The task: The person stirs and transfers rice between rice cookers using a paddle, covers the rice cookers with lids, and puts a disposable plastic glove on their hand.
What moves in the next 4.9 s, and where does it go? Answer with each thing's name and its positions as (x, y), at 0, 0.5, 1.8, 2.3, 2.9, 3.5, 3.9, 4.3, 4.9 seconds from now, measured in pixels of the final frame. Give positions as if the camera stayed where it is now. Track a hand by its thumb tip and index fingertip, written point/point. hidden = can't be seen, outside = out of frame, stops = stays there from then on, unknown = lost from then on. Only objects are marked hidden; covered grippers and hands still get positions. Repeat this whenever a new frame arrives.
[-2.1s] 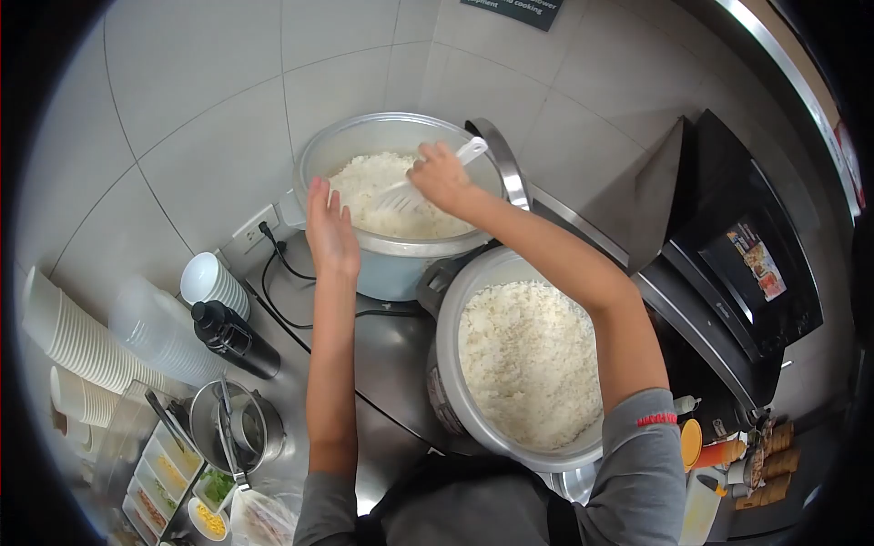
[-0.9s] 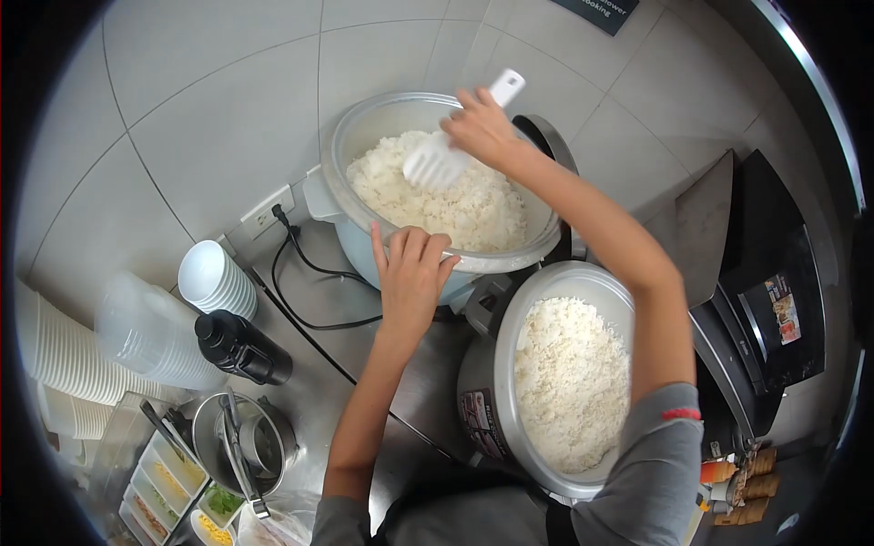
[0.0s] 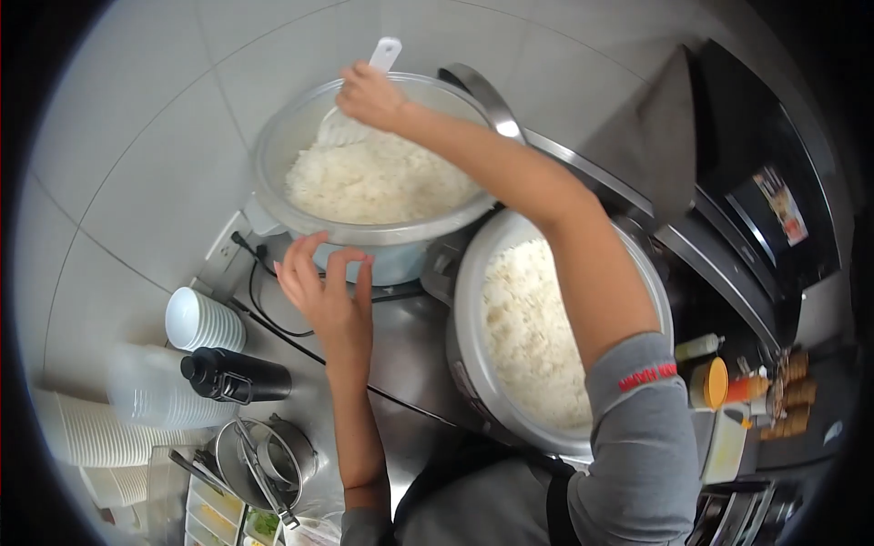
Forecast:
white slotted rice paddle: (358, 98) (528, 67) (553, 315) (616, 349) (530, 265) (558, 302) (591, 303) (547, 295) (611, 346)
left hand: (365, 264)/(359, 255) (488, 219)/(498, 214) (476, 283)/(492, 262) (479, 280)/(482, 257) (490, 333)/(456, 298) (475, 305)/(449, 275) (492, 278)/(472, 246) (492, 267)/(466, 246) (492, 268)/(472, 245)
right hand: (361, 111)/(365, 109) (513, 77)/(516, 65) (535, 346)/(545, 332) (601, 377)/(609, 371) (511, 287)/(520, 262) (537, 345)/(546, 320) (571, 325)/(580, 305) (527, 317)/(535, 292) (586, 391)/(601, 369)

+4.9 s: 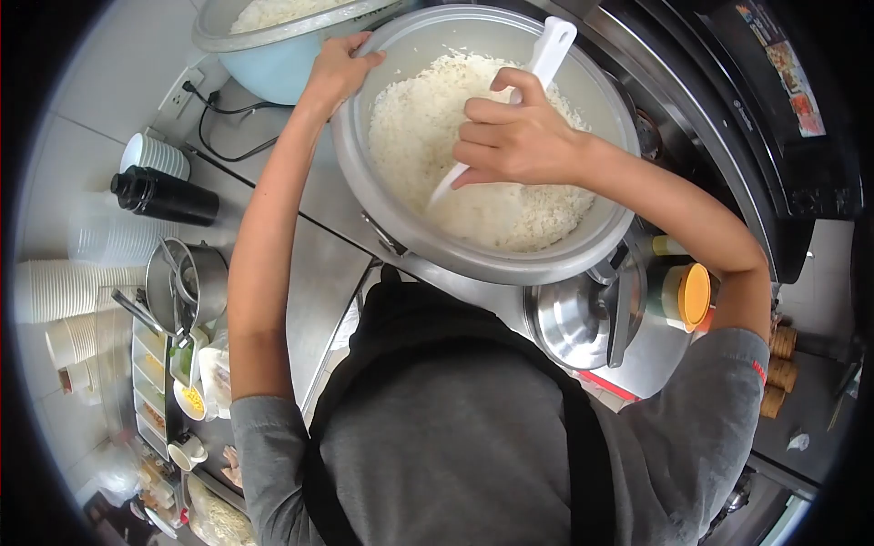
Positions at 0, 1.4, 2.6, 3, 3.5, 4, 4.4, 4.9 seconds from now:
white slotted rice paddle: (500, 123) (524, 106) (533, 122) (493, 21) (481, 115) (533, 53) (556, 142) (588, 130)
right hand: (463, 183)/(484, 154) (485, 137)/(510, 113) (487, 141)/(517, 126) (472, 31)/(484, 20) (424, 161)/(453, 143) (516, 64)/(524, 58) (500, 164)/(526, 154) (577, 130)/(582, 126)

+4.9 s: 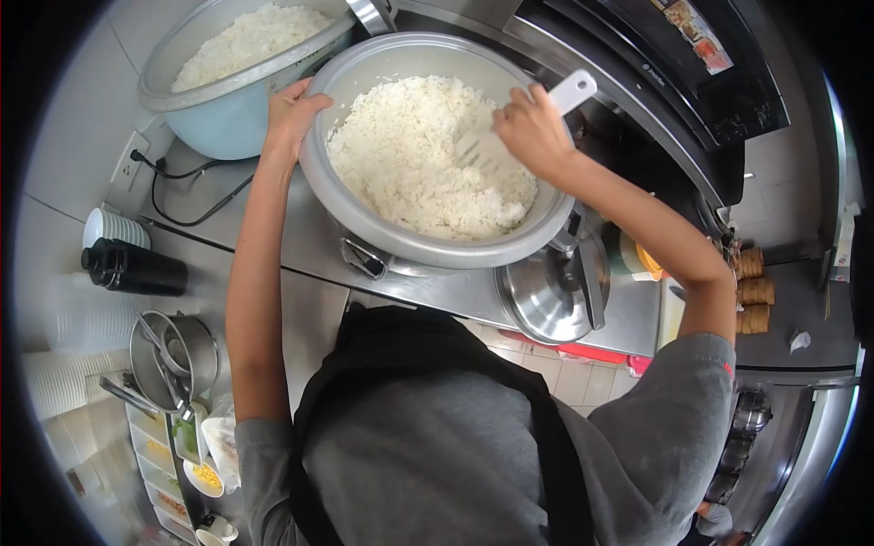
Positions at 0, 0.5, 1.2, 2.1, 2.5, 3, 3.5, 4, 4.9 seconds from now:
white slotted rice paddle: (522, 123) (445, 111) (477, 148) (483, 136) (494, 133) (483, 116) (466, 98) (351, 1) (397, 68)
gray rice cooker: (437, 157) (438, 157) (434, 157) (437, 151) (440, 147) (440, 136) (418, 141) (407, 140) (418, 146)
left hand: (330, 100)/(328, 81) (330, 100)/(329, 82) (331, 98)/(330, 81) (336, 86)/(334, 73) (349, 71)/(348, 59) (330, 93)/(308, 73) (313, 72)/(287, 64) (198, 79)/(184, 64) (301, 108)/(283, 93)
right hand: (512, 125)/(516, 121) (421, 124)/(439, 116) (440, 174)/(459, 167) (478, 125)/(485, 135) (490, 121)/(494, 133) (486, 107)/(489, 121) (469, 90)/(465, 98) outside/(358, 8) (393, 69)/(396, 64)

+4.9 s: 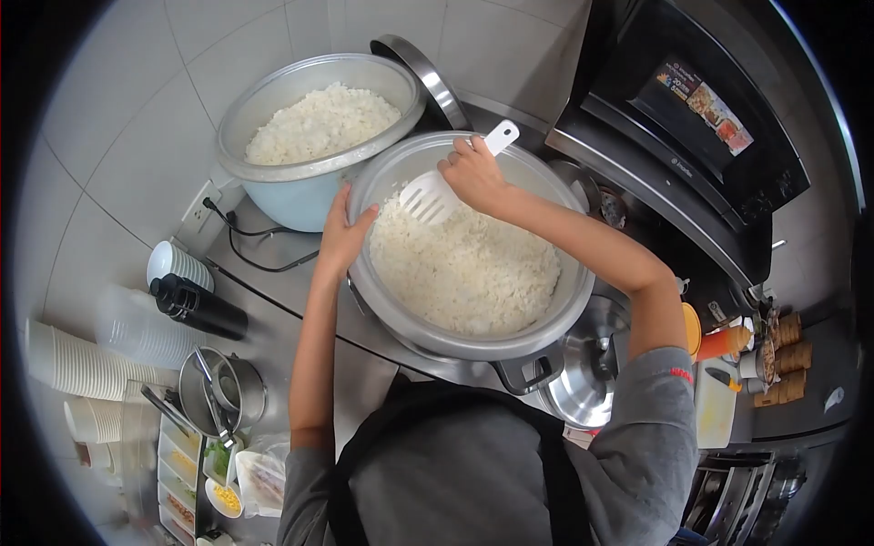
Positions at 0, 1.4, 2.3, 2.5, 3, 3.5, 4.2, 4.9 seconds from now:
white slotted rice paddle: (453, 175) (533, 286) (505, 199) (496, 179) (357, 93) (436, 96) (444, 190) (466, 249)
left hand: (370, 207)/(353, 188) (365, 217)/(352, 182) (336, 164)/(343, 160) (331, 169)/(354, 171) (254, 133)/(286, 135) (347, 166)/(341, 165) (374, 188)/(367, 179) (374, 186)/(366, 175)
right hand: (450, 175)/(452, 171) (531, 291)/(532, 279) (510, 196)/(509, 196) (499, 174)/(501, 178) (352, 95)/(351, 89) (431, 103)/(428, 101) (444, 204)/(441, 192) (470, 278)/(467, 265)

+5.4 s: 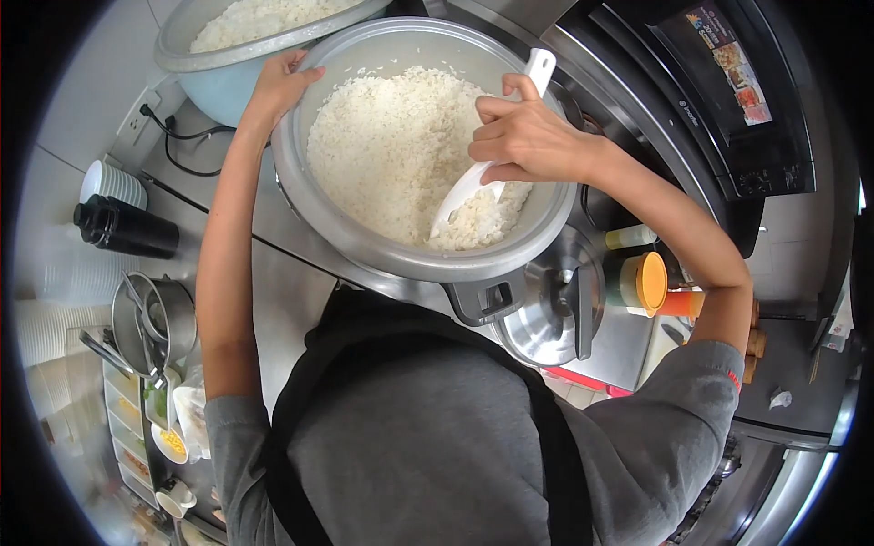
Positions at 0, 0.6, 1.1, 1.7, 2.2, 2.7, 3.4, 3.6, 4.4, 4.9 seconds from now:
white slotted rice paddle: (492, 153) (525, 157) (517, 119) outside outside outside outside outside outside outside
gray rice cooker: (423, 157) (424, 155) (428, 148) (428, 148) (428, 148) (428, 148) (428, 148) (428, 148) (425, 130) (433, 131)
left hand: (322, 69)/(316, 60) (319, 69)/(316, 60) (315, 18)/(297, 9) (275, 14)/(336, 16) (232, 65)/(219, 43) (241, 55)/(227, 51) (243, 56)/(233, 47) (238, 76)/(205, 43) (318, 156)/(290, 115) (345, 154)/(305, 116)
right hand: (490, 185)/(494, 162) (527, 172)/(532, 148) (524, 122)/(524, 129) outside outside outside outside outside outside outside

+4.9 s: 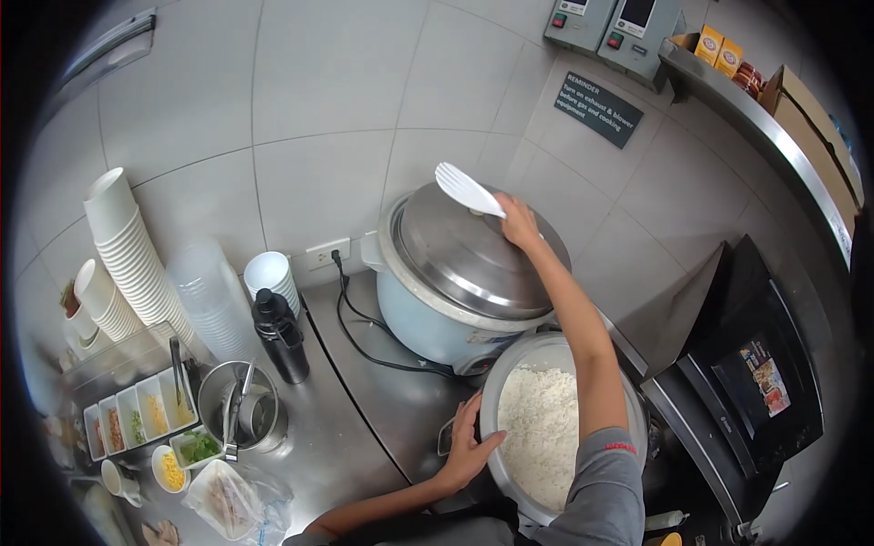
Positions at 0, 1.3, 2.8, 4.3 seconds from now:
white slotted rice paddle: (485, 201) (473, 198) hidden (235, 396)
left hand: (504, 435)/(486, 396) outside/(303, 520) unknown
right hand: (504, 217)/(496, 199) (493, 215)/(483, 198) (209, 388)/(206, 379) outside

